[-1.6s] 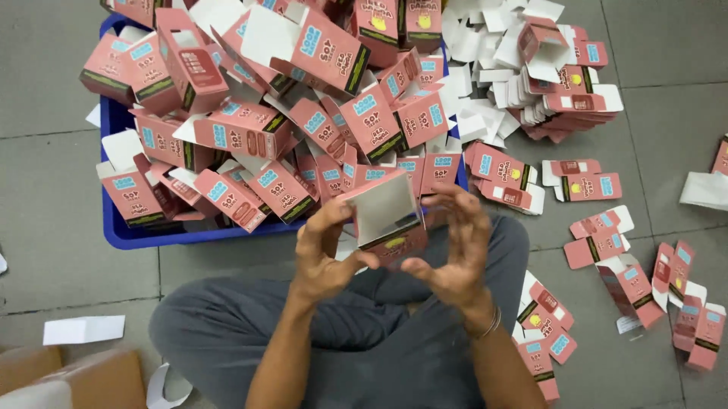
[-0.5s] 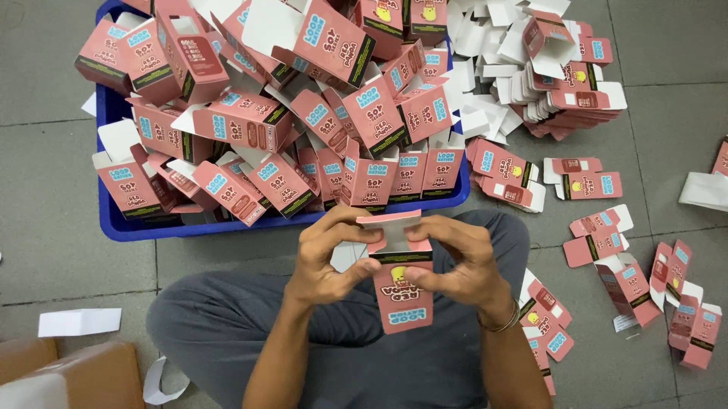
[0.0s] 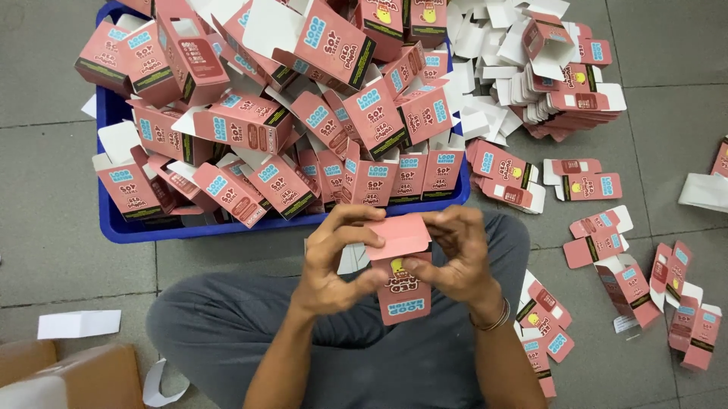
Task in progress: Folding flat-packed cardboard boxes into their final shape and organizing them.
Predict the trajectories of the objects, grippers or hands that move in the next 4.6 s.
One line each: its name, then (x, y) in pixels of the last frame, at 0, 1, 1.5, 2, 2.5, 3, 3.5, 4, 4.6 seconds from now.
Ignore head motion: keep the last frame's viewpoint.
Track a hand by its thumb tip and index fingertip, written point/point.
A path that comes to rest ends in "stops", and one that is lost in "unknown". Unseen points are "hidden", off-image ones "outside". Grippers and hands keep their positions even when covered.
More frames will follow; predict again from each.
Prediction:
pink cardboard box: (400, 267) (381, 272) (383, 278) (391, 281) (396, 277) (395, 278) (394, 274) (404, 275) (420, 238)
left hand: (390, 275)/(386, 240) (377, 240)/(380, 231) (383, 252)/(387, 240) (391, 261)/(398, 242) (394, 259)/(400, 243) (390, 255)/(382, 241) (391, 253)/(380, 245) (386, 329)/(396, 243) (407, 275)/(396, 226)
right hand: (409, 264)/(437, 218) (378, 265)/(390, 228) (382, 271)/(395, 236) (392, 264)/(406, 244) (396, 260)/(404, 247) (395, 255)/(401, 238) (394, 250)/(398, 240) (409, 229)/(406, 191) (425, 284)/(422, 216)

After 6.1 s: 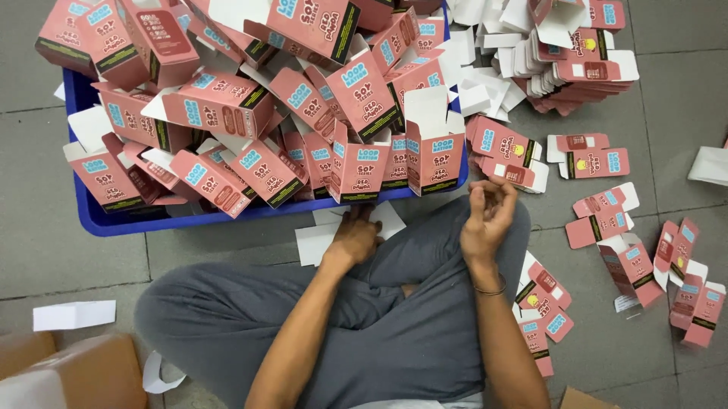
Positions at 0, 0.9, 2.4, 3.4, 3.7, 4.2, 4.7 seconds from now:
white cardboard insert: hidden hidden (381, 247) (375, 234) (381, 222) (379, 221) (385, 216)
left hand: (380, 240)/(381, 226) (376, 250)/(402, 221) (367, 236)/(380, 226) (367, 226)/(373, 206) (374, 265)/(354, 181) (375, 244)/(370, 219) (380, 240)/(364, 203)
right hand: (479, 186)/(492, 176) (458, 195)/(479, 183) (395, 232)/(395, 228) (395, 249)/(396, 228) (393, 247)/(401, 213) (392, 247)/(400, 216) (397, 237)/(412, 227)

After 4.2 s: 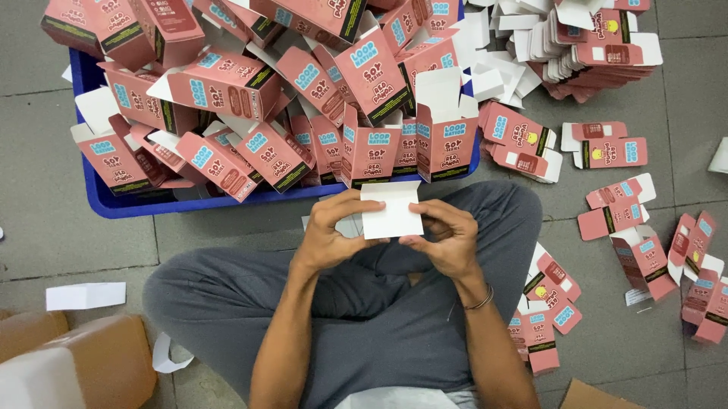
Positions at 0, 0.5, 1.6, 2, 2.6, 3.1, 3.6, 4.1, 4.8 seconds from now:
pink cardboard box: (446, 133) (446, 133) (443, 171) (395, 241) (382, 241) (391, 232) (403, 234) (391, 227) (326, 126)
white cardboard insert: (391, 211) (398, 207) (356, 219) (365, 249) (371, 245) (384, 242) (400, 245) (394, 226) hidden
left hand: (387, 235)/(383, 209) (393, 231)/(376, 193) (362, 249)/(341, 190) (381, 272)/(342, 215) (395, 272)/(384, 234) (412, 261)/(401, 230) (409, 269)/(408, 242) (370, 282)/(355, 216) (337, 170)/(298, 148)
right hand: (403, 238)/(413, 207) (409, 228)/(425, 219) (419, 203)/(458, 158) (387, 258)/(410, 224) (374, 259)/(395, 224) (380, 266)/(403, 222) (386, 262)/(410, 228) (379, 291)/(424, 199) (391, 231)/(417, 186)

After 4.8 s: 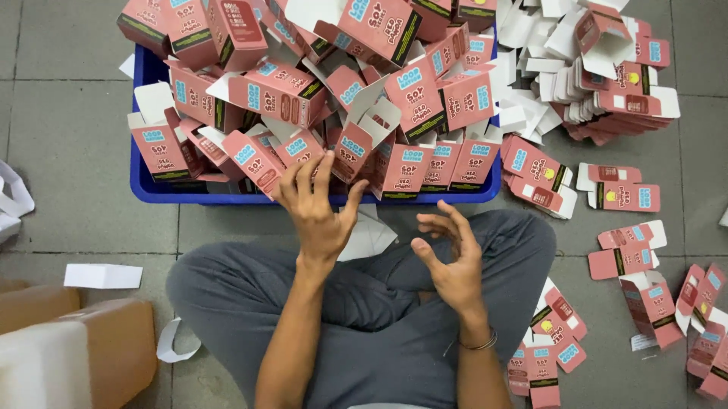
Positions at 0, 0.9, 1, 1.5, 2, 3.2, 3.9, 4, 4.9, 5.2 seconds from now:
pink cardboard box: (554, 315) (554, 315) (554, 315) (562, 308) (566, 304) (609, 256) (451, 240) (449, 239) (432, 265) (431, 278)
left hand: (367, 178)/(335, 153) (347, 204)/(345, 203) (315, 217)/(321, 235) (392, 223)/(390, 247) (467, 273)/(469, 274) (469, 276)/(466, 249) (418, 247)/(413, 202) (420, 251)/(412, 206) (422, 270)/(416, 254) (419, 258)/(414, 251)
right hand: (412, 240)/(440, 201) (417, 242)/(436, 213) (446, 237)/(462, 220) (553, 270)/(563, 275) (548, 322)/(579, 291) (629, 252)/(633, 248) (446, 258)/(469, 208) (440, 254)/(478, 218) (433, 280)/(438, 266) (431, 274)/(438, 262)

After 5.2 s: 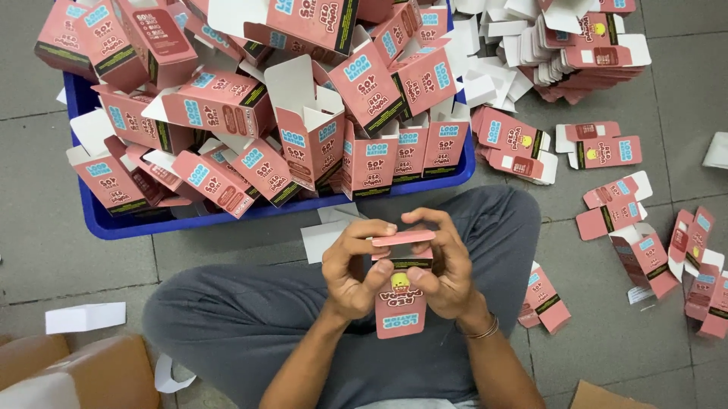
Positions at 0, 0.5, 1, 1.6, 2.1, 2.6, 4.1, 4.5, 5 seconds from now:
pink cardboard box: (402, 281) (400, 282) (388, 282) (387, 283) (391, 285) (415, 276) (505, 247) (494, 251) (494, 251)
white cardboard insert: (321, 241) (321, 241) (321, 241) (321, 241) (321, 241) (321, 241) hidden hidden (372, 238)
left hand: (390, 259)/(386, 251) (398, 281)/(399, 253) (391, 250)/(382, 246) (384, 251)/(383, 247) (393, 255)/(396, 246) (392, 277)/(395, 218) (328, 247)/(316, 238) (313, 235)/(310, 221) (365, 238)/(368, 226)
right hand: (407, 271)/(415, 256) (406, 270)/(436, 243) (392, 274)/(415, 248) (391, 270)/(410, 249) (401, 263)/(423, 251) (430, 226)/(442, 198) (533, 237)/(522, 249) (542, 236)/(566, 220) (386, 234)/(390, 216)

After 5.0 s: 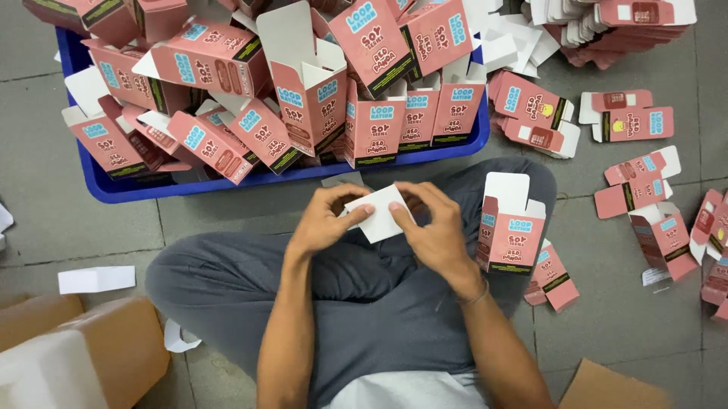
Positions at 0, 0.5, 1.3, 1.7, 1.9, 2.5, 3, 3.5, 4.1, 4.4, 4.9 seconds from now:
pink cardboard box: (510, 227) (510, 227) (510, 227) (510, 227) (510, 227) (510, 227) (510, 227) (510, 227) (501, 233) (482, 243) (424, 260)
white cardboard insert: (379, 212) (384, 212) (387, 207) (390, 204) (385, 200) (393, 200) (392, 196) (389, 202) (375, 240) (379, 248) (389, 272)
left hand: (371, 211)/(374, 199) (372, 204)/(374, 189) (372, 206)/(373, 175) (381, 248)/(374, 175) (381, 236)/(376, 192) (390, 226)/(369, 178) (389, 215)/(373, 174) (389, 228)/(376, 180) (369, 258)/(364, 211) (364, 266)/(366, 218) (402, 307)/(372, 242)
right hand: (393, 207)/(398, 188) (397, 200)/(399, 188) (399, 198)/(404, 176) (402, 197)/(408, 173) (406, 209)/(409, 177) (399, 216)/(430, 172) (398, 209)/(433, 167) (391, 235)/(436, 171) (485, 234)/(539, 212) (462, 246)/(503, 225) (391, 289)/(445, 230)

